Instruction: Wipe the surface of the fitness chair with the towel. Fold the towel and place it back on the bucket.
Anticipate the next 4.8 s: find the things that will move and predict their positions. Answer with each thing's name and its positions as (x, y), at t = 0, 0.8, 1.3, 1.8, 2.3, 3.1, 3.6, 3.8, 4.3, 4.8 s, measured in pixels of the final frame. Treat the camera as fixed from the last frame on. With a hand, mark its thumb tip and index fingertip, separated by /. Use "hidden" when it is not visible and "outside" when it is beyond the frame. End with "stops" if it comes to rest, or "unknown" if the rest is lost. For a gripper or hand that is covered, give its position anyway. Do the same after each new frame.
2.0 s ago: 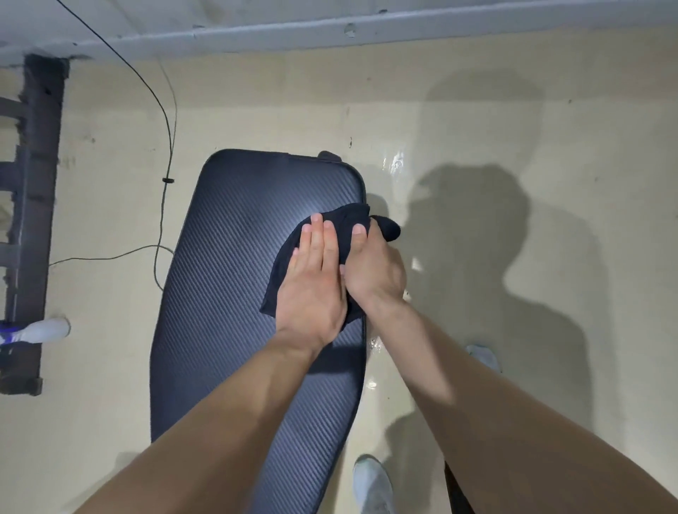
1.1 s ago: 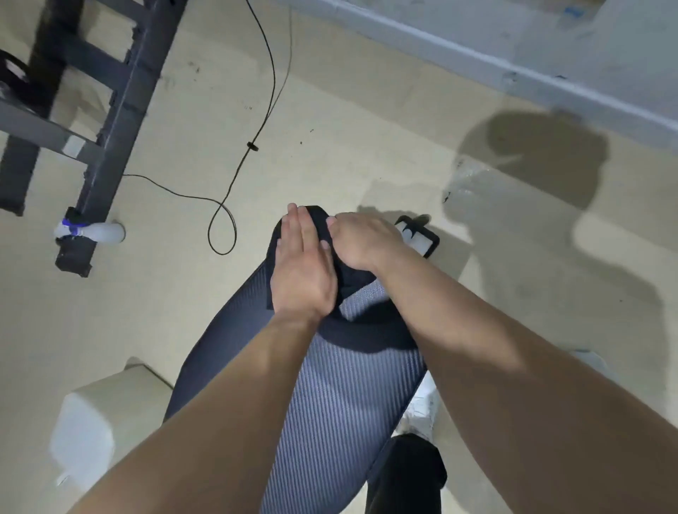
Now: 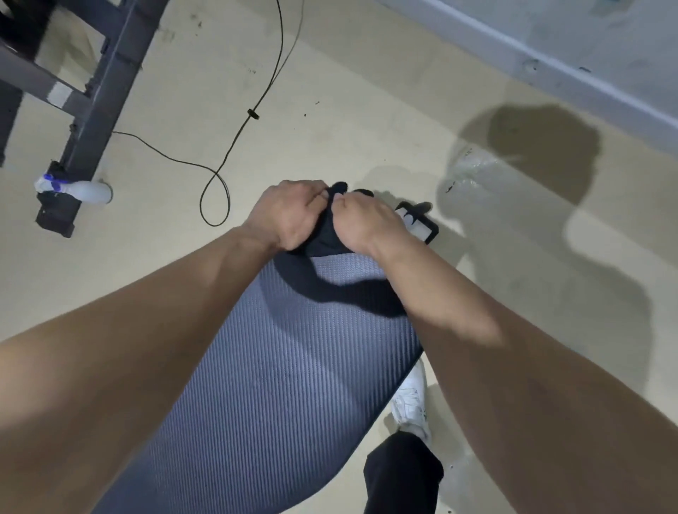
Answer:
black towel: (326, 225) (358, 245) (387, 320) (330, 413) (295, 455) outside outside outside outside outside
left hand: (322, 191)/(315, 211) (354, 208)/(343, 226) (425, 374)/(433, 349) (334, 434)/(379, 415) (285, 474)/(296, 439) outside outside outside outside outside
right hand: (342, 192)/(340, 214) (379, 221)/(383, 246) (419, 378)/(403, 373) (371, 430)/(367, 402) (328, 480)/(364, 459) outside outside outside outside outside

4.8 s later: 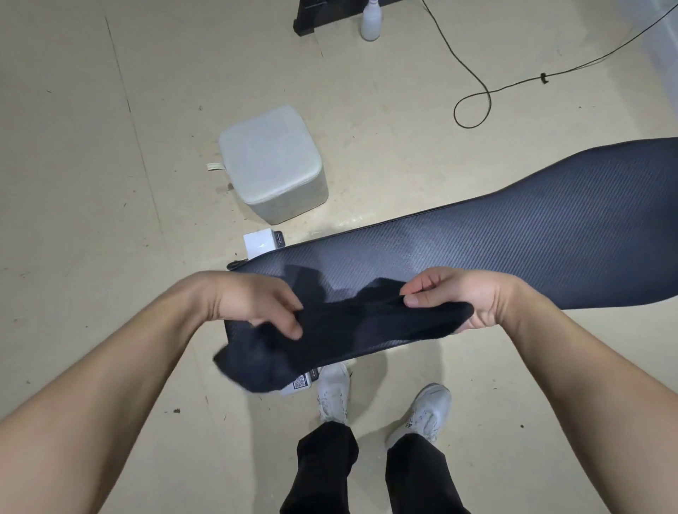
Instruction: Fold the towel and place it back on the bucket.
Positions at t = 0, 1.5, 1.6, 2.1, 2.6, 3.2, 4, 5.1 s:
black towel: (341, 333) (353, 297) (355, 296) (346, 304) (348, 303) (352, 304) (335, 255) (336, 283)
left hand: (298, 342)/(289, 342) (329, 314)/(319, 311) (320, 295)/(315, 278) (299, 278)/(295, 279) (304, 284)/(302, 282) (310, 289)/(306, 284) (286, 288)/(291, 285) (282, 275)/(279, 274)
right hand: (405, 306)/(410, 318) (404, 276)/(426, 256) (397, 270)/(413, 257) (392, 302)/(393, 291) (389, 284)/(393, 272) (398, 275)/(386, 259) (415, 271)/(396, 262) (381, 246)/(385, 244)

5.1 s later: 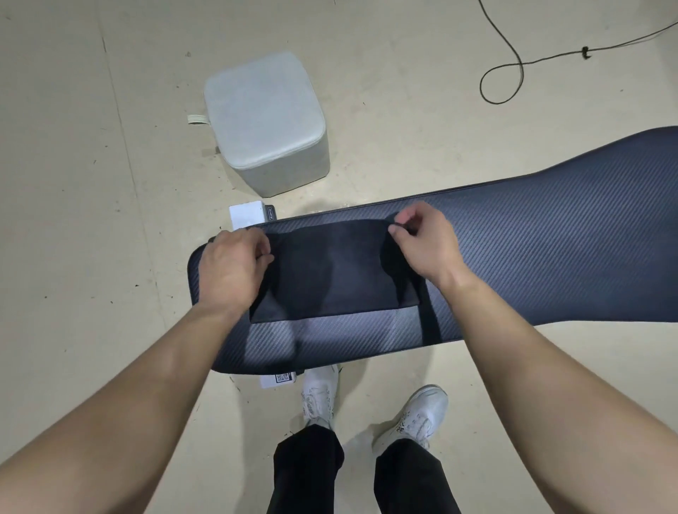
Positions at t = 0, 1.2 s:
left hand: (266, 254)/(262, 252) (281, 251)/(269, 250)
right hand: (394, 228)/(399, 225) (413, 250)/(422, 246)

